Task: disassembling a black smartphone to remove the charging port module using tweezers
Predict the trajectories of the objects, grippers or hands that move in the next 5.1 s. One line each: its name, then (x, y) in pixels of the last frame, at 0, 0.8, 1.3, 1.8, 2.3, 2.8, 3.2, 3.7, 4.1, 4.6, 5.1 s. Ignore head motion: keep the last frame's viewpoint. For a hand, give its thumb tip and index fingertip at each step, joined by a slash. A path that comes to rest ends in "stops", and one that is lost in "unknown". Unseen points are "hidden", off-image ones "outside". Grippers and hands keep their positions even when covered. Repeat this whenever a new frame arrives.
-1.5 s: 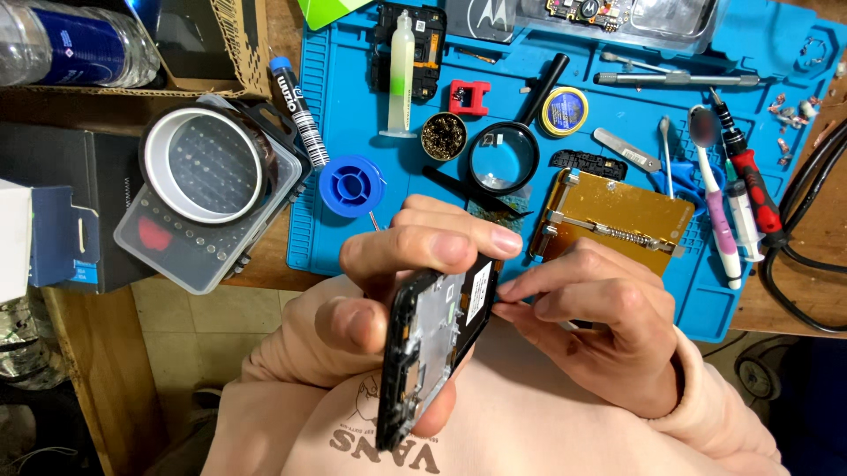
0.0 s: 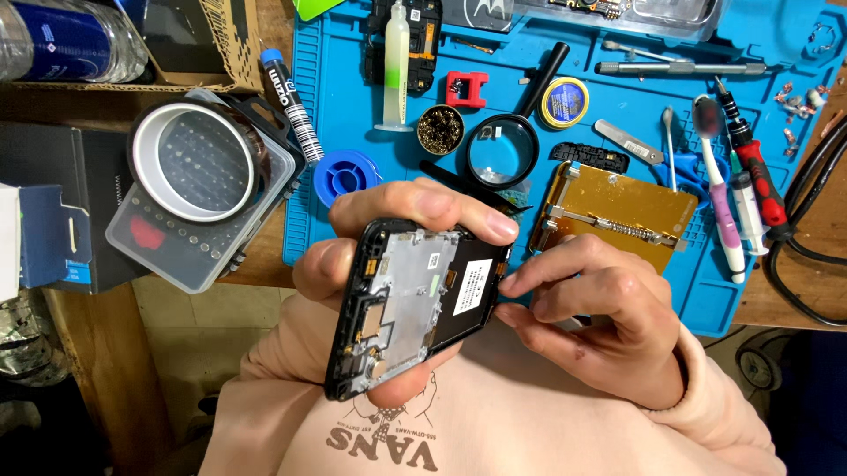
opened black smartphone: (418, 301) (421, 321) (388, 287) (383, 179) (388, 185) (389, 184) (386, 191) (397, 193) (417, 200) (423, 209) (430, 209)
black curved tweezers: (470, 188) (470, 188) (470, 188) (470, 188) (517, 217) (637, 251) (527, 421) (541, 435) (576, 421) (597, 316) (591, 316)
left hand: (393, 405)/(333, 261) (403, 422)/(350, 295) (351, 390)/(295, 248) (260, 187)/(337, 51) (270, 193)/(360, 51) (265, 183)/(362, 46) (258, 192)/(332, 49) (270, 186)/(348, 45) (290, 208)/(369, 46) (316, 242)/(375, 64) (329, 253)/(385, 68)
right hand: (502, 314)/(547, 311) (496, 317)/(533, 317) (519, 321)/(551, 308) (682, 228)/(709, 235) (518, 215)/(545, 214) (695, 270)/(707, 262) (548, 364)/(525, 360) (560, 388)/(508, 382) (574, 374)/(528, 376) (590, 311)/(593, 286) (574, 313)/(571, 285)

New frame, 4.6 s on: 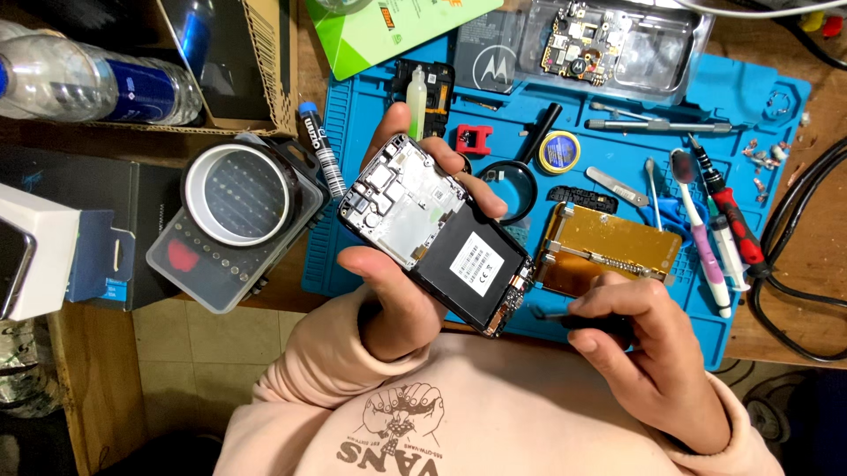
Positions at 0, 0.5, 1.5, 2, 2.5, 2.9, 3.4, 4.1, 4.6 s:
opened black smartphone: (437, 235) (443, 235) (445, 233) (444, 231) (449, 234) (455, 231) stops
black curved tweezers: (585, 321) (578, 319) (575, 318) (573, 314) (566, 318) (582, 340) (564, 324) (546, 328) (583, 325)
left hand: (349, 258)/(400, 117) (360, 267)/(408, 120) (365, 265)/(406, 119) (366, 263)/(409, 118) (376, 261)/(420, 120) (369, 226)/(442, 114) (367, 219)/(456, 110) (374, 214)/(463, 112) (378, 175)/(482, 112)
right hand: (585, 335)/(587, 313) (570, 336)/(566, 311) (562, 337)/(563, 312) (558, 333)/(558, 308) (555, 336)/(562, 311) (564, 363)/(571, 336) (558, 349)/(554, 321) (537, 352)/(542, 328) (579, 350)/(581, 324)

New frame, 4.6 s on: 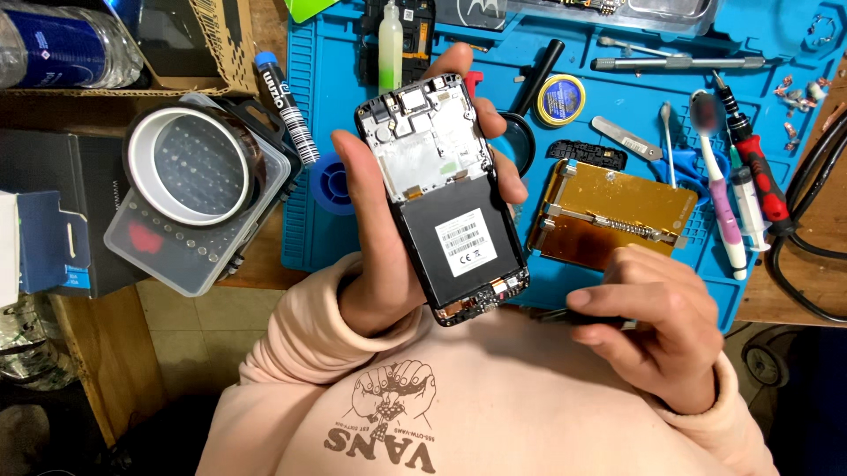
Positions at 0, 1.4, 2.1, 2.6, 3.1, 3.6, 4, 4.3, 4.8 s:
opened black smartphone: (442, 198) (438, 236) (440, 281) (452, 304) (455, 321) (467, 326) (459, 289) (448, 268) (441, 230)
black curved tweezers: (582, 317) (555, 274) (566, 261) (563, 257) (557, 257) (542, 259) (546, 260) (548, 265) (533, 269)
left hand: (339, 140)/(466, 55) (386, 327)/(424, 126) (417, 401)/(409, 195) (439, 423)/(421, 230) (443, 442)/(420, 256) (471, 431)/(449, 268) (441, 400)/(422, 212) (426, 371)/(407, 175) (400, 314)/(408, 123)
right hand: (579, 327)/(581, 299) (531, 255)/(527, 249) (531, 250)/(532, 243) (528, 249)/(525, 236) (530, 251)/(521, 239) (539, 236)/(533, 241) (543, 240)/(529, 238) (532, 238)/(526, 234) (514, 238)/(539, 240)

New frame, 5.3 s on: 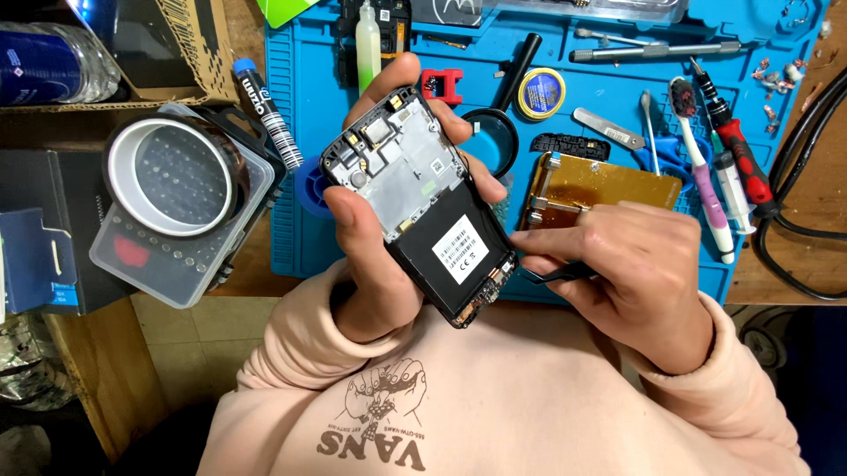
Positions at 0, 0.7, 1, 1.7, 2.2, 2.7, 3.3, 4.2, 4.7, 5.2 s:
opened black smartphone: (420, 208) (427, 199) (431, 206) (431, 208) (464, 241) (500, 250) (505, 255) (490, 255) (491, 257) (501, 253)
black curved tweezers: (566, 272) (539, 292) (587, 288) (597, 317) (597, 247) (625, 223) (623, 234) (636, 259) (599, 294) (607, 325)
left hand: (337, 195)/(411, 72) (357, 181)/(425, 71) (340, 164)/(439, 66) (332, 164)/(448, 64) (405, 301)/(488, 134) (475, 316)/(534, 162) (476, 313)/(531, 160) (438, 238)/(540, 142) (443, 167)/(564, 148) (463, 181)/(560, 148)
right hand: (530, 258)/(520, 238) (512, 271)/(517, 228) (532, 274)/(524, 251) (528, 308)/(533, 279) (514, 245)/(537, 218) (538, 229)/(567, 231) (532, 227)/(551, 212) (558, 243)/(575, 229) (559, 245)/(549, 235) (569, 250)/(570, 283)

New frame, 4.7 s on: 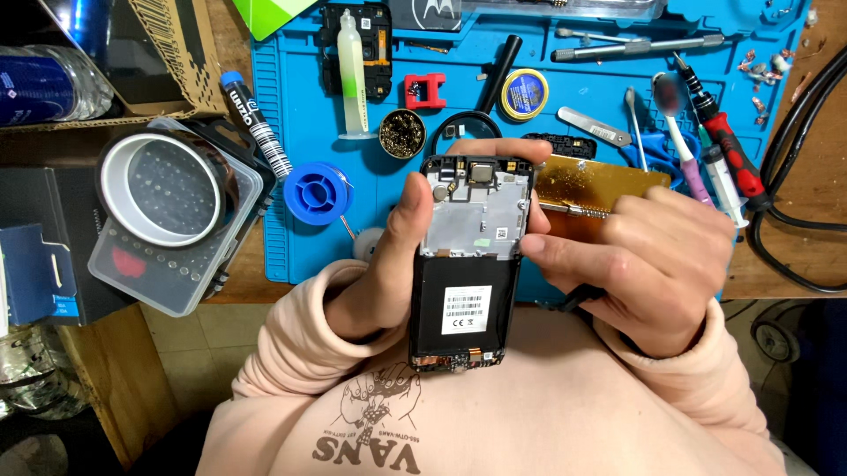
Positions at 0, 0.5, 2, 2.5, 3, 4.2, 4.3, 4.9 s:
opened black smartphone: (468, 262) (477, 258) (443, 198) (513, 152) (540, 149) (408, 116) (437, 121) (470, 149)
black curved tweezers: (580, 295) (590, 326) (562, 304) (577, 306) (567, 300) (695, 214) (672, 241) (569, 283)
left hand: (414, 176)/(540, 152) (432, 189)/(536, 151) (399, 193)/(445, 65) (511, 276)/(520, 170) (519, 255)/(483, 118) (447, 228)/(415, 116) (463, 230)/(455, 138) (397, 215)/(537, 196)
right hand: (540, 247)/(530, 238) (550, 252)/(554, 284) (513, 284)/(524, 294) (528, 284)/(540, 273) (522, 273)/(540, 271) (635, 193)/(654, 208) (614, 213)/(633, 233) (504, 264)/(521, 238)

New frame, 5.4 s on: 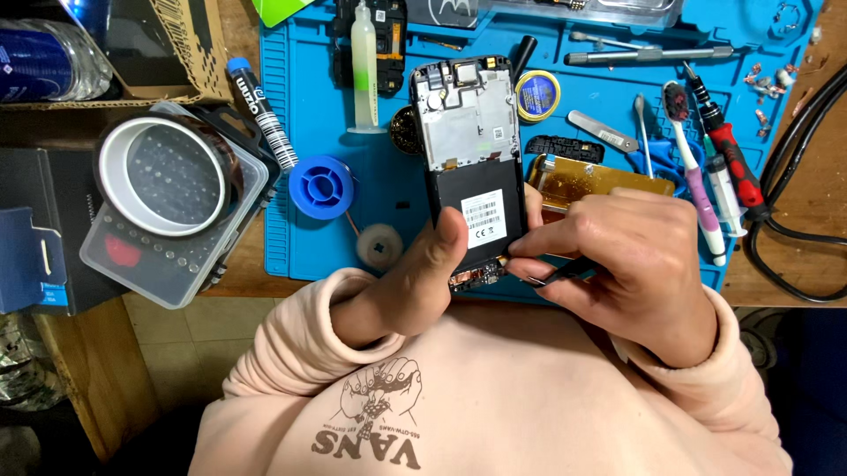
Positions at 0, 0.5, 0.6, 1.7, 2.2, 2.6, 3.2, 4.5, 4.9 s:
opened black smartphone: (470, 172) (471, 169) (473, 170) (456, 162) (446, 161) (428, 160) (430, 163) (432, 168) (450, 167)
black curved tweezers: (572, 270) (558, 261) (554, 271) (542, 292) (527, 331) (533, 336) (559, 309) (527, 295) (499, 295)
left hand: (445, 213)/(537, 219) (450, 201)/(533, 228) (456, 200)/(521, 183) (441, 195)/(524, 214) (446, 225)/(525, 210) (443, 240)/(518, 202) (439, 240)/(519, 193) (442, 255)/(518, 200) (444, 232)/(531, 210)
right hand: (515, 265)/(519, 251) (508, 239)/(516, 243) (502, 277)/(512, 240) (495, 282)/(509, 236) (491, 294)/(493, 271) (486, 311)/(487, 274) (565, 377)/(545, 286) (503, 295)/(509, 281) (499, 301)/(512, 287)

